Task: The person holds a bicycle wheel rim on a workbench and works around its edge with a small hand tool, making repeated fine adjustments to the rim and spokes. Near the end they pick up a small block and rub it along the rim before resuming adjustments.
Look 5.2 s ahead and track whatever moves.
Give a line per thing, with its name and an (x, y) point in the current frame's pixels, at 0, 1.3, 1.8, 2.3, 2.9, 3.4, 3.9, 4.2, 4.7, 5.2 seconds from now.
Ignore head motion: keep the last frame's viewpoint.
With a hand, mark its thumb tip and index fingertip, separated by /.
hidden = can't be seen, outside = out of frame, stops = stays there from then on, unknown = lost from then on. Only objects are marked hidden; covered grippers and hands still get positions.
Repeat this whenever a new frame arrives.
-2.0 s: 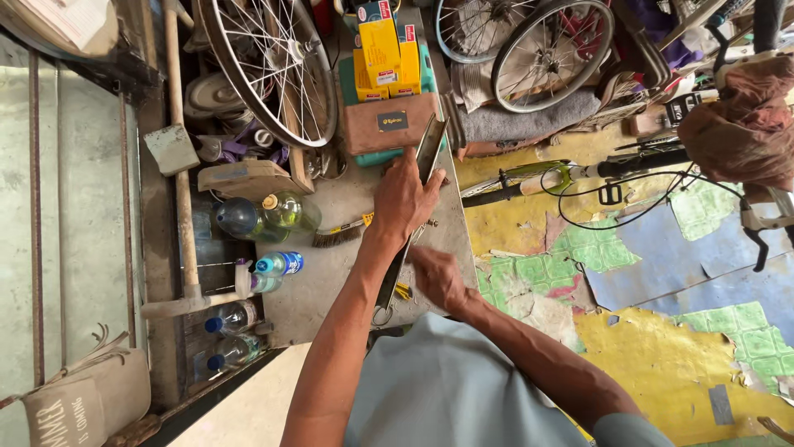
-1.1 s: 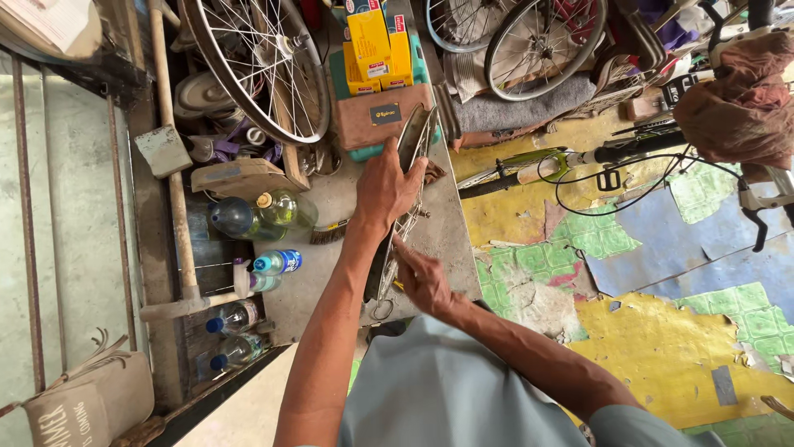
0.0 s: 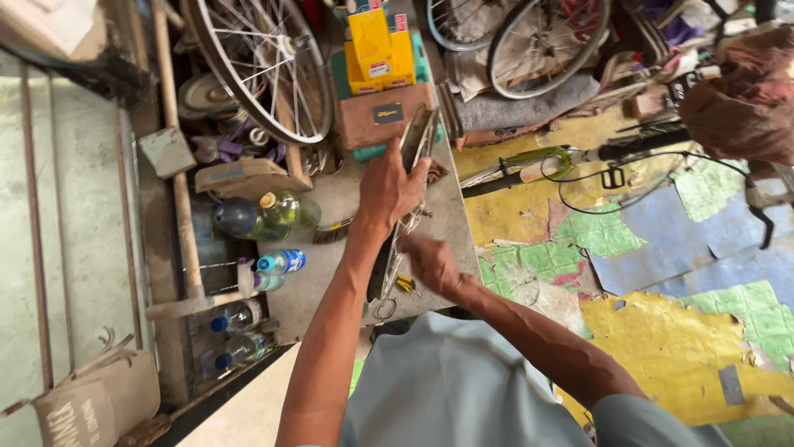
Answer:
small brown abrasive piece: (402, 241) (407, 219) (407, 239) (417, 237) (405, 231) (407, 235) (405, 250) (407, 234) stops
right hand: (412, 245)/(401, 238) (418, 233)/(406, 218) (417, 253)/(405, 243) (434, 254)/(421, 233) (421, 247)/(404, 231) (417, 248)/(400, 233) (404, 263)/(396, 250) (414, 248)/(402, 235) stops

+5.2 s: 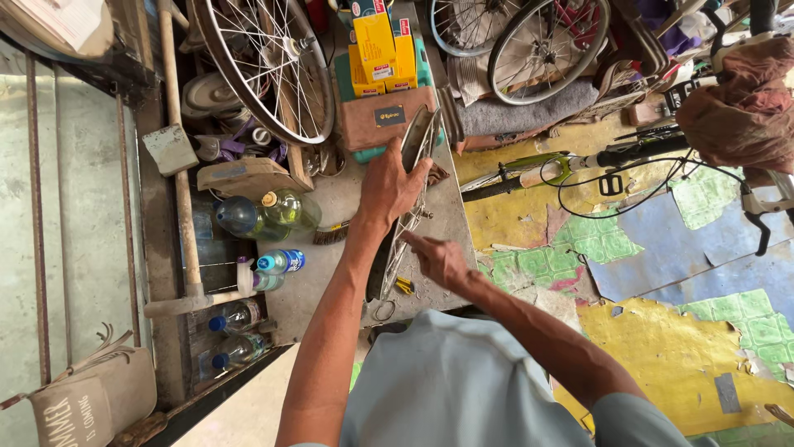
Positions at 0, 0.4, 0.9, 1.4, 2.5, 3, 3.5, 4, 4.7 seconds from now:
small brown abrasive piece: (404, 235) (401, 252) (412, 228) (417, 228) (397, 230) (403, 236) (416, 220) (433, 226) (389, 237)
left hand: (427, 164)/(401, 152) (431, 164)/(401, 135) (432, 163)/(403, 146) (439, 160)/(407, 139) (417, 153)/(395, 134) (432, 163)/(404, 137) (423, 181)/(389, 148) (403, 212)/(390, 209) (400, 160)/(377, 150)
right hand: (414, 249)/(399, 234) (409, 259)/(397, 247) (421, 239)/(406, 224) (423, 239)/(409, 226) (405, 243)/(390, 222) (412, 247)/(395, 230) (416, 228)/(405, 226) (437, 242)/(431, 224) (402, 260)/(391, 230)

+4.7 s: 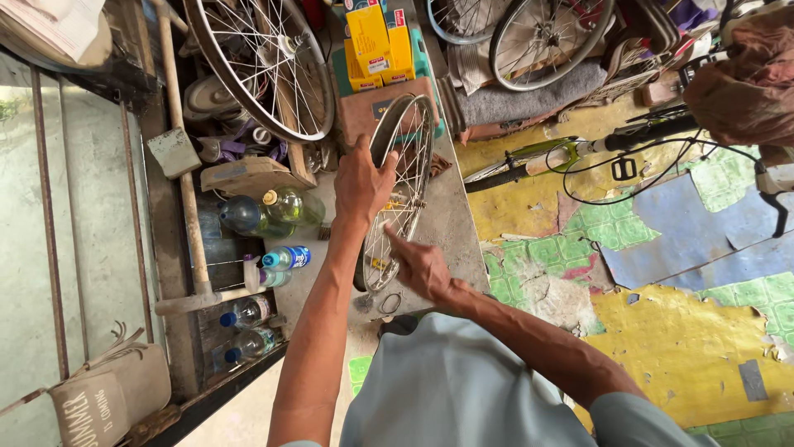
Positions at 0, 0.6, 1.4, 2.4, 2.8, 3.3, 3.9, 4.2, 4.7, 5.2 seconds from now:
small brown abrasive piece: (388, 231) (400, 224) (394, 225) (398, 230) (399, 222) (396, 236) (398, 237) (390, 252) (386, 248) (392, 229)
left hand: (396, 154)/(373, 144) (405, 151)/(381, 138) (396, 153)/(374, 144) (400, 155)/(382, 146) (402, 157)/(382, 146) (408, 155)/(391, 149) (412, 157)/(393, 149) (414, 152)/(395, 147) (411, 151)/(392, 145) (402, 153)/(382, 146)
right hand: (402, 253)/(389, 223) (406, 238)/(391, 220) (402, 236)/(389, 222) (407, 243)/(389, 229) (412, 236)/(394, 220) (408, 248)/(392, 234) (407, 244)/(397, 236) (400, 259)/(390, 251) (400, 265)/(385, 250) (406, 237)/(390, 226)

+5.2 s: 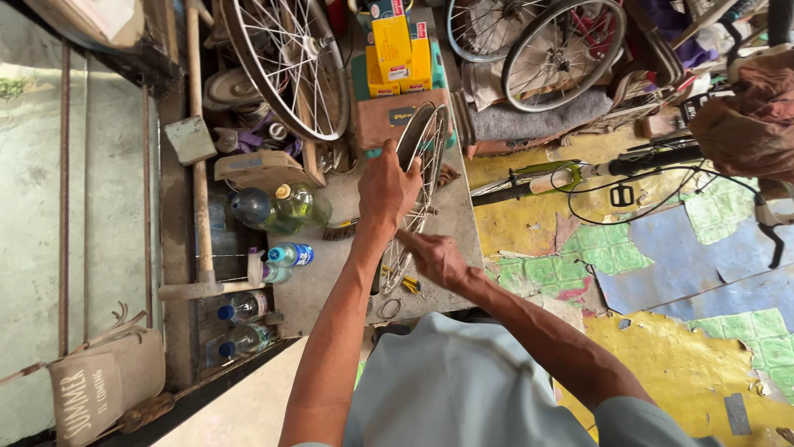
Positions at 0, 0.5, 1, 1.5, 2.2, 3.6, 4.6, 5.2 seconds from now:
small brown abrasive piece: (399, 233) (402, 228) (402, 220) (404, 237) (423, 212) (389, 271) (396, 269) (410, 248)
left hand: (418, 159)/(399, 150) (410, 160)/(391, 152) (410, 157)/(387, 144) (416, 157)/(395, 147) (407, 157)/(388, 147) (419, 158)/(398, 150) (434, 159)/(414, 152) (428, 159)/(409, 153)
right hand: (413, 243)/(398, 231) (409, 238)/(396, 223) (409, 235)/(394, 218) (409, 251)/(395, 234) (429, 224)/(418, 206) (394, 275)/(386, 265) (403, 281)/(390, 265) (413, 251)/(397, 232)

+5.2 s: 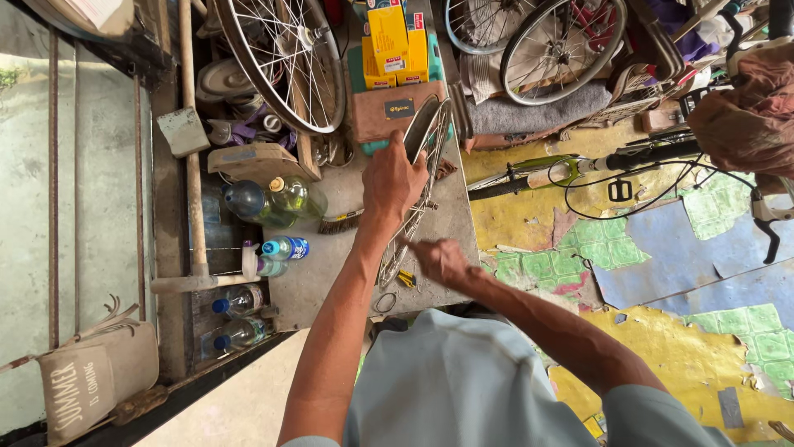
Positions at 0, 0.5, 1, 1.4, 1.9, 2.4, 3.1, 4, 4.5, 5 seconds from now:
small spoked bicycle wheel without tire: (413, 192) (412, 193) (410, 193) (412, 193) (408, 193) (406, 191) (410, 193) (408, 196) (423, 182) (428, 183)
small brown abrasive piece: (406, 242) (409, 232) (406, 232) (391, 259) (387, 256) (405, 235) (389, 268) (393, 262) (408, 235) (422, 208)
left hand: (423, 153)/(405, 147) (425, 151)/(406, 146) (422, 151)/(403, 145) (423, 152)/(403, 144) (419, 150)/(400, 146) (414, 151)/(393, 140) (424, 153)/(401, 136) (439, 166)/(413, 141) (421, 186)/(401, 177) (438, 152)/(413, 143)
right hand: (409, 245)/(393, 227) (415, 240)/(396, 222) (414, 241)/(397, 227) (407, 265)/(387, 250) (402, 263)/(385, 249) (410, 236)/(397, 224) (400, 272)/(384, 261) (398, 272)/(395, 269) (412, 234)/(404, 235) (427, 220)/(419, 207)

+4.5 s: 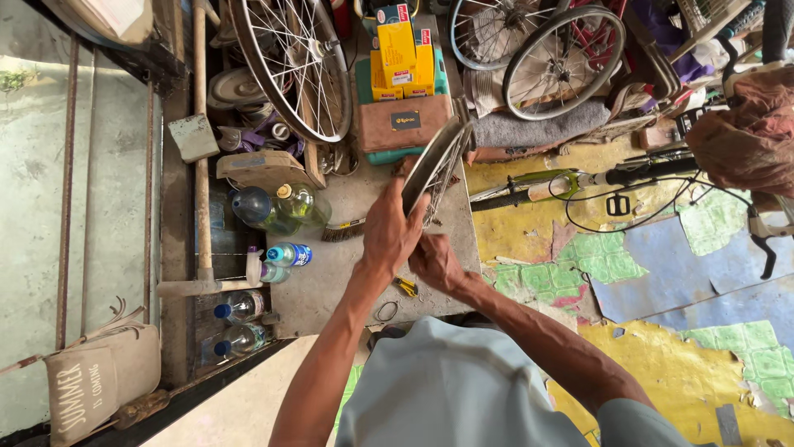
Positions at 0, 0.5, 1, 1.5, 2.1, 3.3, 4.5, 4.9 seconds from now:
small brown abrasive piece: (411, 244) (425, 218) (412, 243) (420, 225) (422, 229) (403, 248) (412, 214) (417, 226)
left hand: (426, 196)/(406, 188) (444, 164)/(419, 154) (447, 164)/(422, 154) (449, 158)/(420, 160) (450, 151)/(426, 162) (444, 151)/(418, 160) (431, 148)/(411, 163) (439, 148)/(416, 155)
right hand: (415, 244)/(407, 244) (430, 230)/(422, 217) (418, 250)/(412, 245) (423, 234)/(415, 230) (429, 242)/(420, 240) (409, 254)/(402, 254) (419, 223)/(406, 211) (419, 234)/(410, 226)

